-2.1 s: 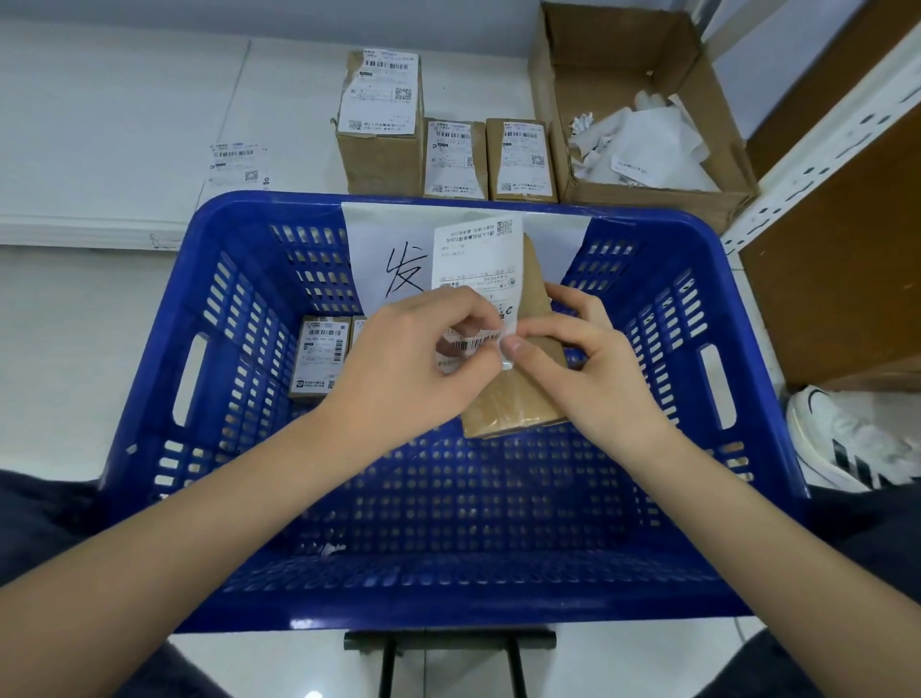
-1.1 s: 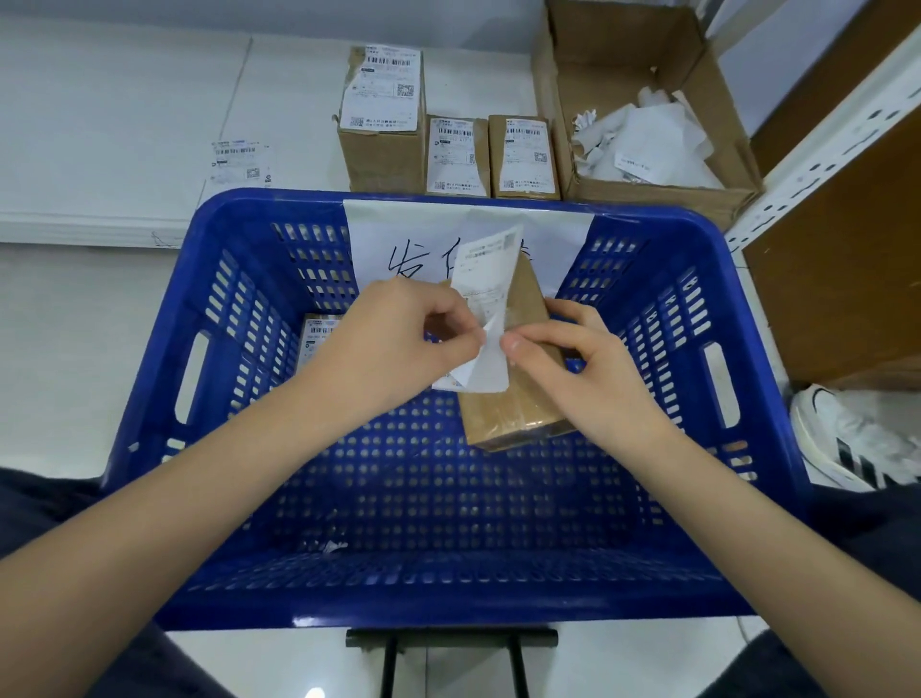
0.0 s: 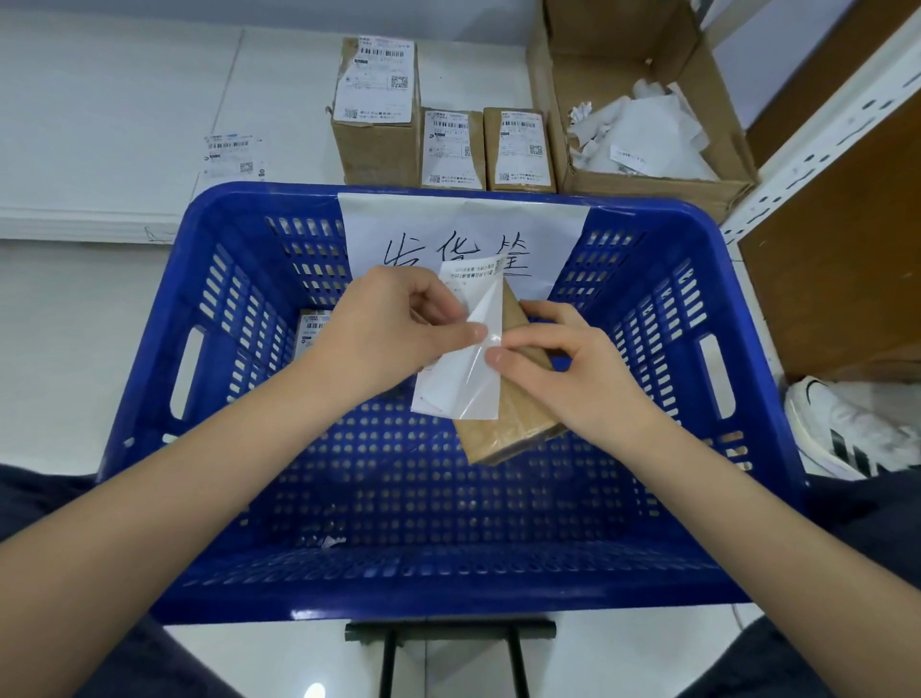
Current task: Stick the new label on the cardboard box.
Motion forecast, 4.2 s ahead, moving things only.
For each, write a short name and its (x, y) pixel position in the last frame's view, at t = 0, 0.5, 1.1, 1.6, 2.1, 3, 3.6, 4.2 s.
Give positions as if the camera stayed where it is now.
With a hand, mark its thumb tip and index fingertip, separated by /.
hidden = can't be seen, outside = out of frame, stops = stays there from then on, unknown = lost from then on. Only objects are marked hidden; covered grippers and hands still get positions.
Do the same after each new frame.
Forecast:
taped brown cardboard box: (515, 377) (514, 351) (522, 355) (539, 354) (558, 346) (563, 335) (524, 355) (518, 324)
white printed shipping label: (458, 331) (454, 318) (465, 325) (462, 311) (450, 293) (413, 259) (473, 271) (459, 254)
glossy label backing paper: (479, 360) (481, 336) (501, 345) (509, 334) (518, 315) (540, 312) (494, 354) (527, 311)
left hand: (487, 328)/(458, 325) (472, 307)/(457, 310) (482, 322)/(472, 324) (463, 305)/(447, 311) (432, 283)/(417, 289) (400, 255)/(384, 260) (443, 279)/(451, 293) (423, 255)/(439, 248)
right hand: (483, 356)/(482, 346) (495, 333)/(488, 332) (501, 331)/(495, 329) (516, 321)/(512, 325) (536, 311)/(534, 316) (557, 309)/(556, 308) (524, 323)/(505, 312) (552, 295)/(548, 313)

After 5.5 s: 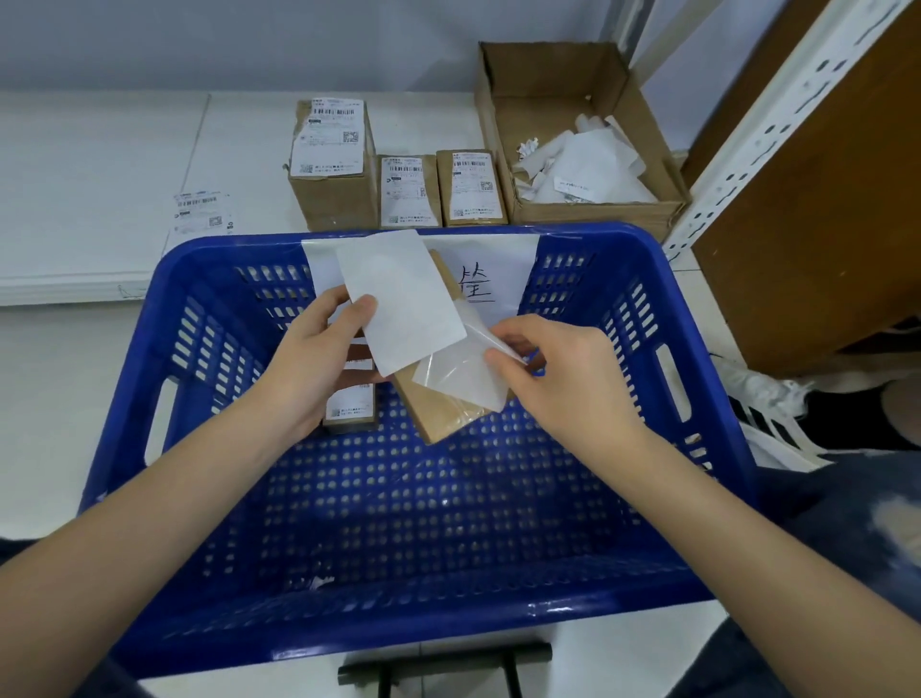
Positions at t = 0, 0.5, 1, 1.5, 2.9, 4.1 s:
taped brown cardboard box: (436, 353) (488, 274) (507, 237) (510, 226) (506, 257) (443, 309)
white printed shipping label: (401, 301) (467, 233) (491, 196) (486, 182) (486, 218) (387, 314)
glossy label backing paper: (468, 363) (581, 250) (595, 151) (585, 165) (592, 173) (592, 173)
left hand: (363, 295)/(375, 285) (437, 223)/(444, 213) (464, 186)/(469, 180) (465, 178)/(471, 182) (462, 210)/(474, 211) (353, 303)/(361, 328)
right hand: (491, 350)/(489, 335) (603, 243)/(600, 208) (609, 142)/(619, 115) (591, 170)/(607, 153) (545, 272)/(536, 235) (478, 329)/(445, 300)

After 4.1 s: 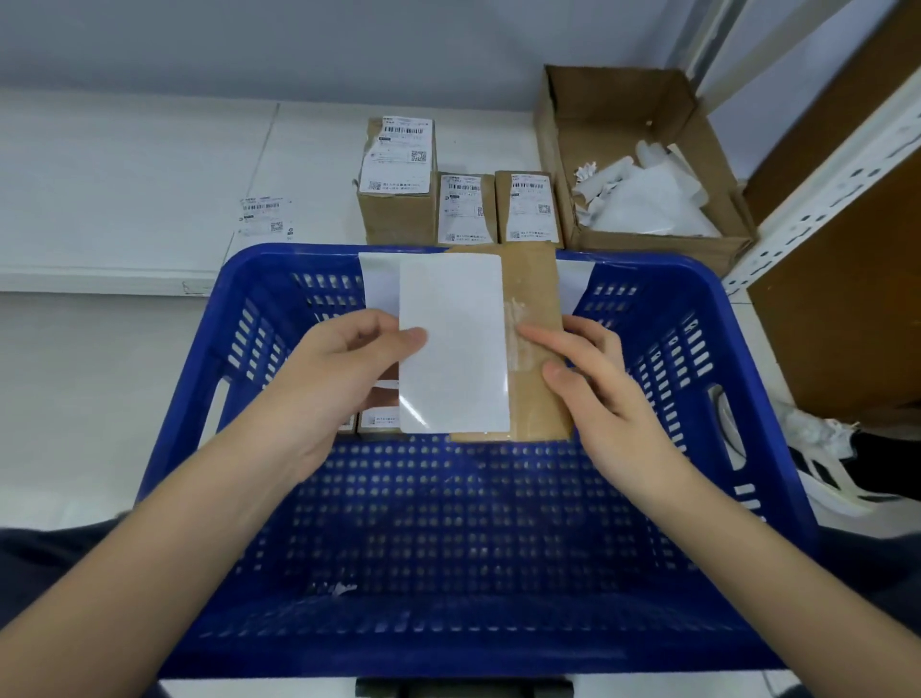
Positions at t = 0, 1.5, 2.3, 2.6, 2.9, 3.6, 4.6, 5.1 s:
taped brown cardboard box: (511, 343) (542, 319) (516, 327) (511, 324) (516, 326) (547, 296) (511, 336) (525, 322)
white printed shipping label: (453, 343) (513, 316) (488, 321) (456, 318) (448, 316) (449, 324) (419, 345) (436, 335)
left hand: (422, 330)/(425, 353) (507, 399)/(449, 377) (463, 351)/(464, 355) (426, 331)/(435, 325) (417, 323)/(426, 316) (421, 337)/(438, 355) (407, 384)/(417, 328) (413, 423)/(437, 341)
right hand: (544, 364)/(516, 334) (553, 325)/(545, 318) (506, 379)/(511, 350) (511, 388)/(497, 361) (520, 387)/(505, 363) (542, 366)/(528, 355) (535, 376)/(526, 337) (533, 378)/(520, 345)

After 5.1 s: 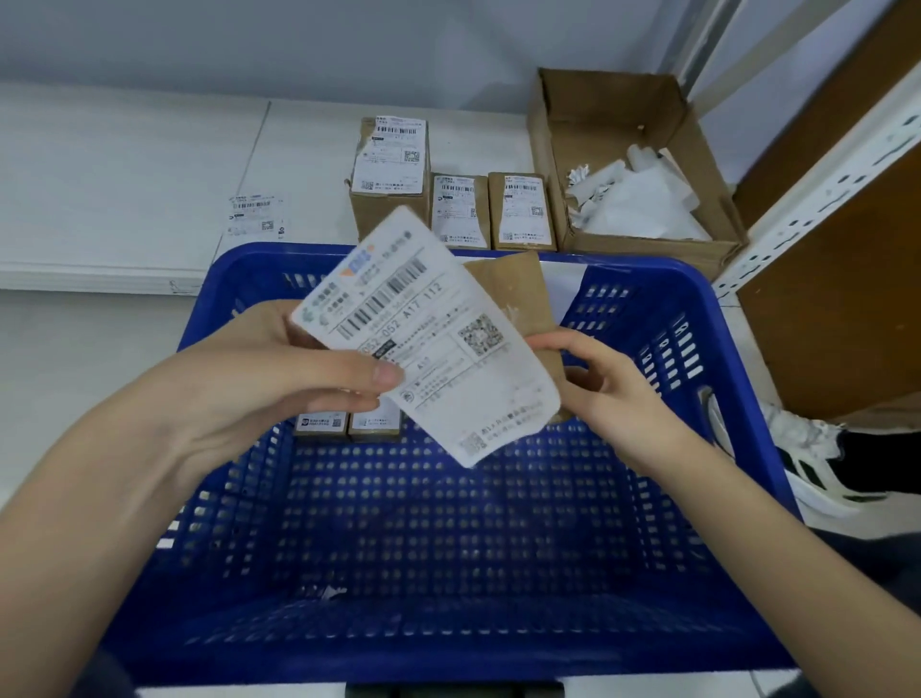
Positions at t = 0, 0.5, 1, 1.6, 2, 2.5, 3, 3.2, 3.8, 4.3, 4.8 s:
taped brown cardboard box: (518, 324) (516, 327) (491, 356) (464, 389) (459, 399) (455, 400) (453, 398) (448, 396) (451, 396) (456, 401) (462, 409)
white printed shipping label: (429, 337) (448, 347) (445, 361) (452, 382) (452, 398) (451, 402) (451, 399) (451, 398) (451, 396) (458, 403) (465, 409)
left hand: (405, 426)/(430, 342) (432, 372)/(448, 353) (423, 358)/(442, 355) (432, 371)/(444, 370) (435, 384)/(441, 378) (432, 378)/(431, 379) (432, 372)/(434, 370) (434, 373)/(432, 374) (436, 370)/(432, 373) (442, 377)/(437, 381) (449, 385)/(445, 390)
right hand: (526, 380)/(513, 347) (516, 385)/(502, 349) (491, 408)/(495, 326) (513, 373)/(485, 380) (492, 405)/(495, 416) (488, 415)/(491, 427) (491, 415)/(492, 429) (492, 418)/(491, 430) (490, 416)/(490, 425) (492, 417)/(505, 436) (488, 428)/(530, 439)

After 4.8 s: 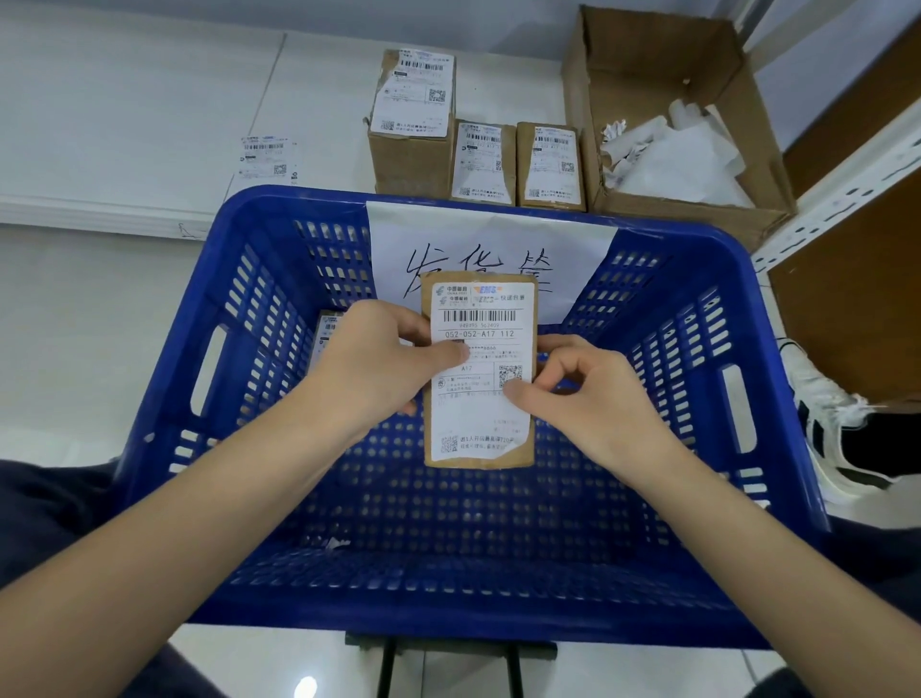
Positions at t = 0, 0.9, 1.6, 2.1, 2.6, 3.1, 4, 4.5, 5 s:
taped brown cardboard box: (479, 370) (464, 350) (463, 345) (481, 351) (489, 353) (485, 355) (519, 309) (539, 352) (548, 367)
white printed shipping label: (482, 370) (464, 349) (460, 340) (481, 347) (492, 347) (486, 348) (521, 304) (542, 350) (555, 369)
left hand: (467, 343)/(463, 348) (445, 320)/(443, 331) (444, 313)/(442, 318) (467, 312)/(446, 312) (501, 348)/(519, 283) (512, 339)/(455, 232) (510, 344)/(458, 236) (509, 386)/(499, 258) (526, 408)/(518, 273)
right hand: (505, 392)/(549, 405) (487, 452)/(509, 308) (521, 420)/(509, 301) (511, 373)/(530, 293) (512, 369)/(528, 306) (524, 368)/(525, 306) (552, 325)/(561, 273) (570, 323)/(602, 283) (576, 290)/(588, 294)

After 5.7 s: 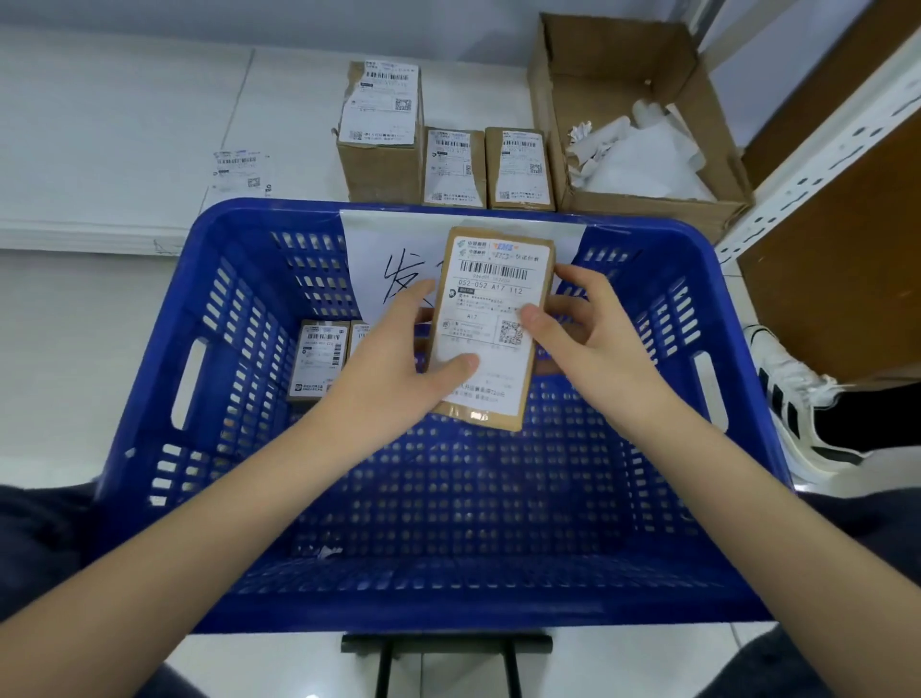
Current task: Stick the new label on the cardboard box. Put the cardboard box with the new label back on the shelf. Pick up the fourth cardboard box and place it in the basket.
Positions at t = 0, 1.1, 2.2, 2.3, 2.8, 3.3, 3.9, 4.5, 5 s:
taped brown cardboard box: (489, 328) (256, 168) (271, 102) (294, 98) (386, 121) (382, 140) (376, 133) stops
white printed shipping label: (489, 325) (256, 157) (269, 87) (295, 81) (387, 102) (382, 121) stops
cardboard box with worn label: (381, 130) (381, 130) (401, 118) (422, 101) (486, 131) (495, 141) (482, 201) (498, 311) (488, 338)
left hand: (478, 354)/(454, 273) (313, 198)/(211, 114) (316, 124)/(234, 55) (340, 113)/(260, 45) (428, 127)/(360, 82) (426, 144)/(357, 108) (445, 223)/(452, 83) (457, 381)/(456, 222) (453, 402)/(455, 278)
right hand: (523, 306)/(545, 263) (389, 174)/(418, 150) (347, 92)/(404, 55) (368, 82)/(422, 36) (444, 112)/(491, 62) (454, 120)/(502, 79) (485, 259)/(482, 136) (512, 382)/(489, 287) (453, 363)/(478, 324)

